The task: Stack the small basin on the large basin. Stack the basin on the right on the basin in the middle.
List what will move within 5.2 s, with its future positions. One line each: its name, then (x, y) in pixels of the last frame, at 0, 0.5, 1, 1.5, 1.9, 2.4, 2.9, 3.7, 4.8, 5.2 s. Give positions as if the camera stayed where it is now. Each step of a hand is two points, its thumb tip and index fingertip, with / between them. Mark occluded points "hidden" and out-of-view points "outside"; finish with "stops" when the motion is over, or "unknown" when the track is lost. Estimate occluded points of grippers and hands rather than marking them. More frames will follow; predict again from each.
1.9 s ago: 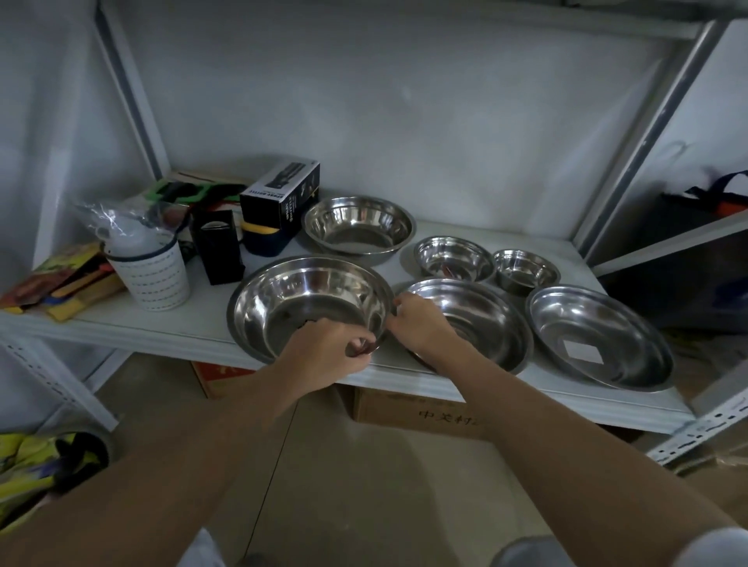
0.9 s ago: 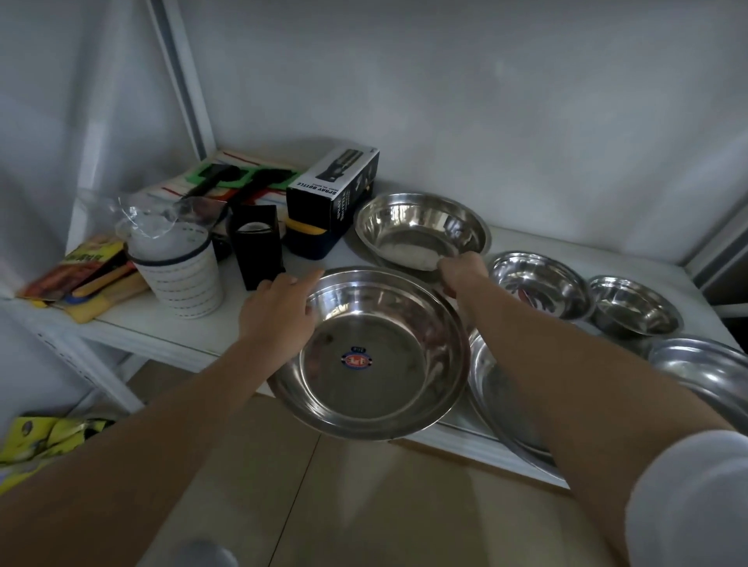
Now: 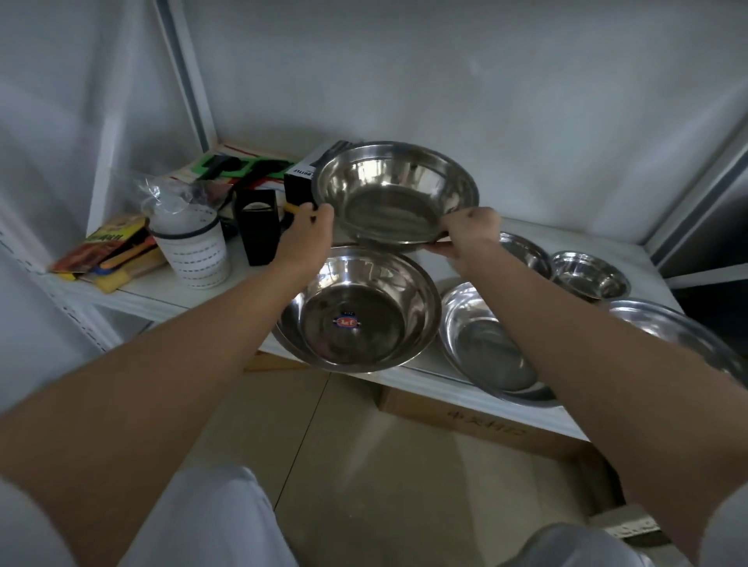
plain deep steel basin: (395, 195) (364, 268) (356, 301) stops
shallow steel basin with white label: (676, 341) (676, 341) (676, 341) (676, 341) (676, 341) (676, 341) (661, 358) (688, 311) (506, 333) (512, 340)
left hand: (331, 203)/(327, 211) (286, 282)/(289, 285) (275, 309)/(270, 313) (288, 301)/(270, 301) (333, 287)/(326, 257) (496, 322)/(495, 310) (528, 348)/(525, 331) (597, 293)/(585, 271) (450, 314)/(437, 308) (442, 310)/(446, 303)
right hand: (437, 231)/(439, 226) (430, 295)/(434, 271) (420, 300)/(435, 295) (419, 309)/(431, 312) (432, 299)/(444, 260) (657, 346)/(661, 326) (711, 390)/(733, 380) outside (594, 351)/(596, 349) (601, 355)/(592, 355)

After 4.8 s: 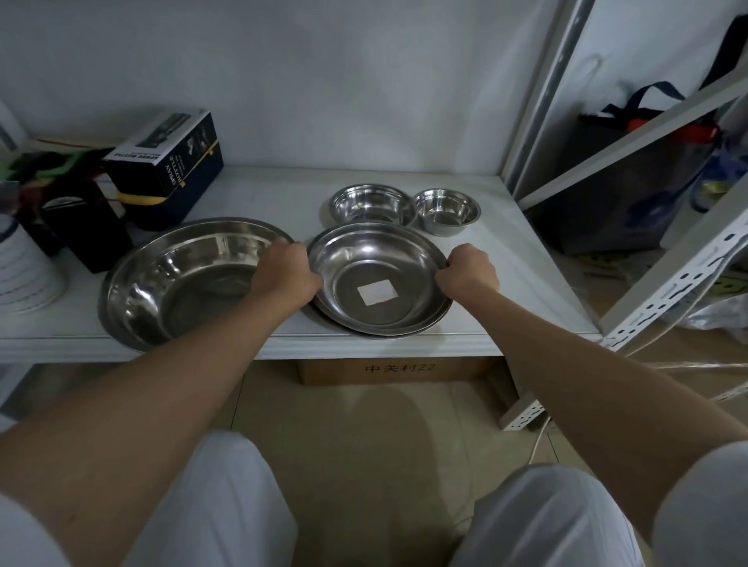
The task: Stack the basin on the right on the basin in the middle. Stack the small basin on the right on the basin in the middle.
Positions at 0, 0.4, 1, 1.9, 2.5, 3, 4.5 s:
shallow steel basin with white label: (378, 279) (385, 285) (377, 280) (328, 277) (330, 278) stops
small steel basin with red sticker: (370, 207) (370, 207) (370, 207) (370, 207) (374, 210) (406, 198) (460, 273)
left hand: (314, 273)/(302, 271) (306, 272)/(312, 264) (290, 266)/(295, 247) (283, 268)/(274, 256) (281, 261)/(277, 254) (288, 266)/(288, 258) (314, 258)/(323, 264)
right hand: (446, 276)/(448, 275) (453, 279)/(449, 281) (450, 281)/(441, 272) (372, 240)/(383, 219) (398, 235)/(394, 238) (439, 216)/(433, 210) (442, 225)/(440, 235)

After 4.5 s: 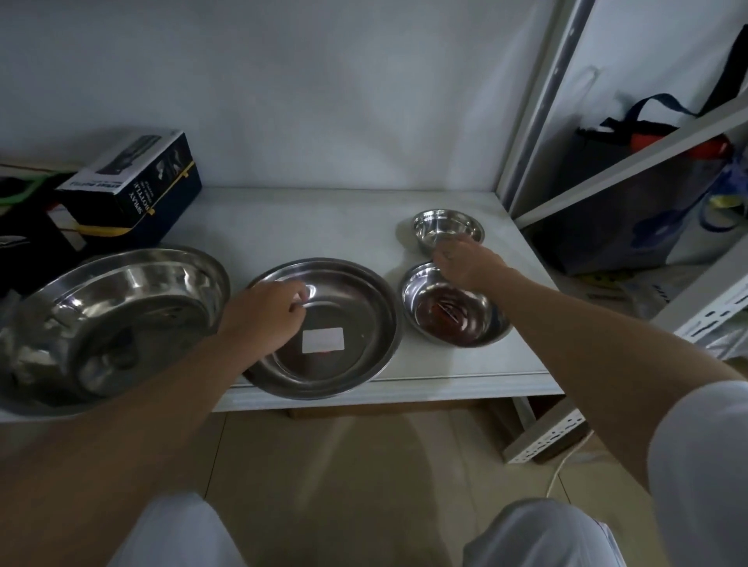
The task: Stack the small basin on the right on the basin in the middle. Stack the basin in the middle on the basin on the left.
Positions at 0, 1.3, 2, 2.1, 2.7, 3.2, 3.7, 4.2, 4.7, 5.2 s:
plain deep steel basin: (115, 330) (115, 330) (115, 330) (115, 330) (115, 330) (115, 330) (102, 329) (94, 334) (186, 334) (219, 343)
shallow steel basin with white label: (323, 327) (323, 327) (323, 327) (323, 327) (323, 327) (323, 327) (299, 328) (313, 290) (282, 272) (217, 281)
smallest steel bowl: (448, 231) (561, 275) (549, 303) stops
left hand: (293, 294)/(304, 299) (425, 312)/(434, 294) (428, 319)/(437, 302) (429, 320)/(437, 302) (369, 312)/(380, 295) (199, 331)/(211, 322) (197, 354)/(206, 324) (185, 352)/(202, 331) (277, 356)/(294, 351) (125, 279)/(155, 298)
right hand: (434, 252)/(433, 262) (570, 286)/(569, 277) (557, 331)/(558, 335) (559, 329)/(561, 338) (476, 306)/(475, 300) (362, 320)/(378, 303) (378, 331)/(380, 331) (398, 291)/(399, 283) (380, 292)/(375, 278) (335, 284)/(330, 265)

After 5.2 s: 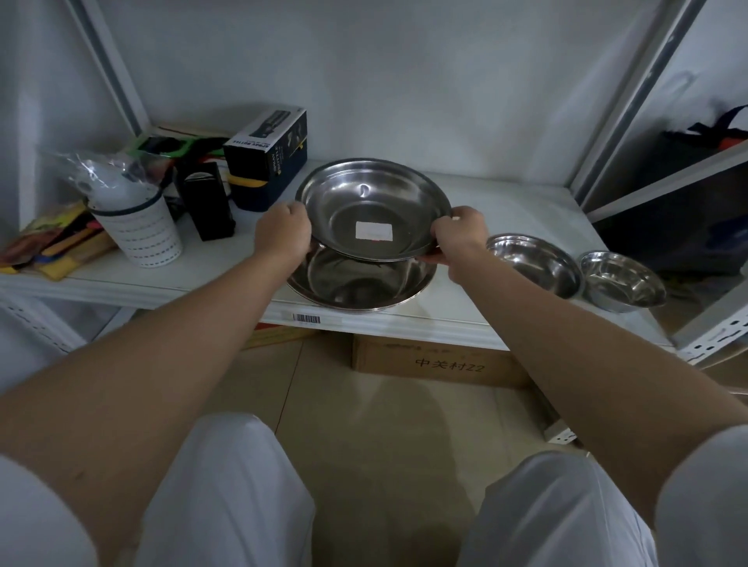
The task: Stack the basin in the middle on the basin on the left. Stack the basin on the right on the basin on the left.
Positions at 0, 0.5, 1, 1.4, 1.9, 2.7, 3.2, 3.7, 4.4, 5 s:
shallow steel basin with white label: (373, 210) (357, 248) (354, 259) (353, 260) (361, 260) stops
small steel basin with red sticker: (532, 268) (532, 268) (532, 268) (532, 268) (532, 268) (519, 262) (466, 203) (354, 244) (365, 254) (365, 254)
left hand: (295, 207)/(308, 226) (295, 258)/(287, 260) (301, 262)/(294, 256) (311, 258)/(306, 243) (375, 249)/(375, 230) (445, 250)/(448, 241) (422, 196)/(409, 185) (311, 247)/(305, 251) (338, 236)/(336, 231) (465, 239)/(462, 228)
right hand: (442, 233)/(437, 220) (418, 249)/(419, 247) (418, 255)/(420, 242) (401, 248)/(401, 232) (471, 244)/(469, 231) (552, 282)/(559, 271) (513, 218)/(499, 200) (397, 245)/(396, 242) (420, 229)/(414, 218) (577, 271)/(576, 258)

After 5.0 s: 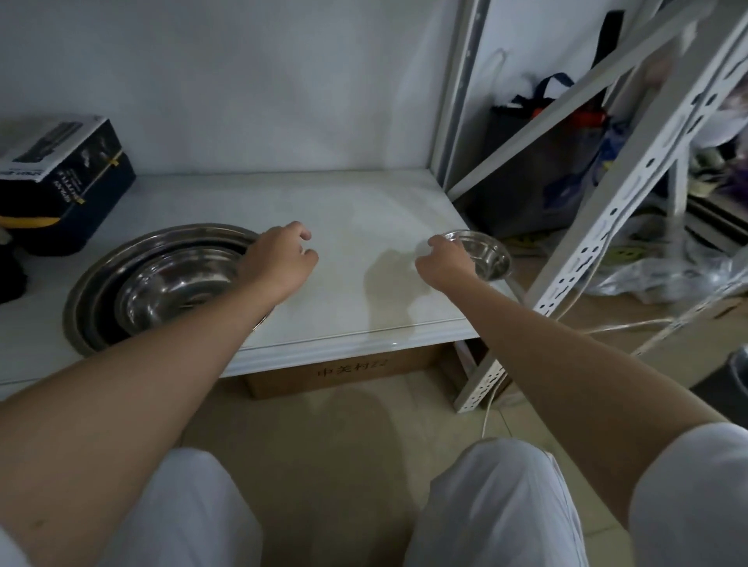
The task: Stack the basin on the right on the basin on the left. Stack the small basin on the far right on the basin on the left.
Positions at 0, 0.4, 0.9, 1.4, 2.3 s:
smallest steel bowl: (477, 256) (469, 254) (360, 216) (246, 184) (186, 283)
left hand: (309, 249)/(307, 236) (304, 248)/(307, 238) (294, 223)/(300, 228) (210, 213)/(204, 191) (137, 301)/(126, 304)
right hand: (427, 260)/(429, 245) (430, 265)/(429, 266) (376, 226)/(385, 222) (278, 202)/(276, 186) (219, 275)/(226, 277)

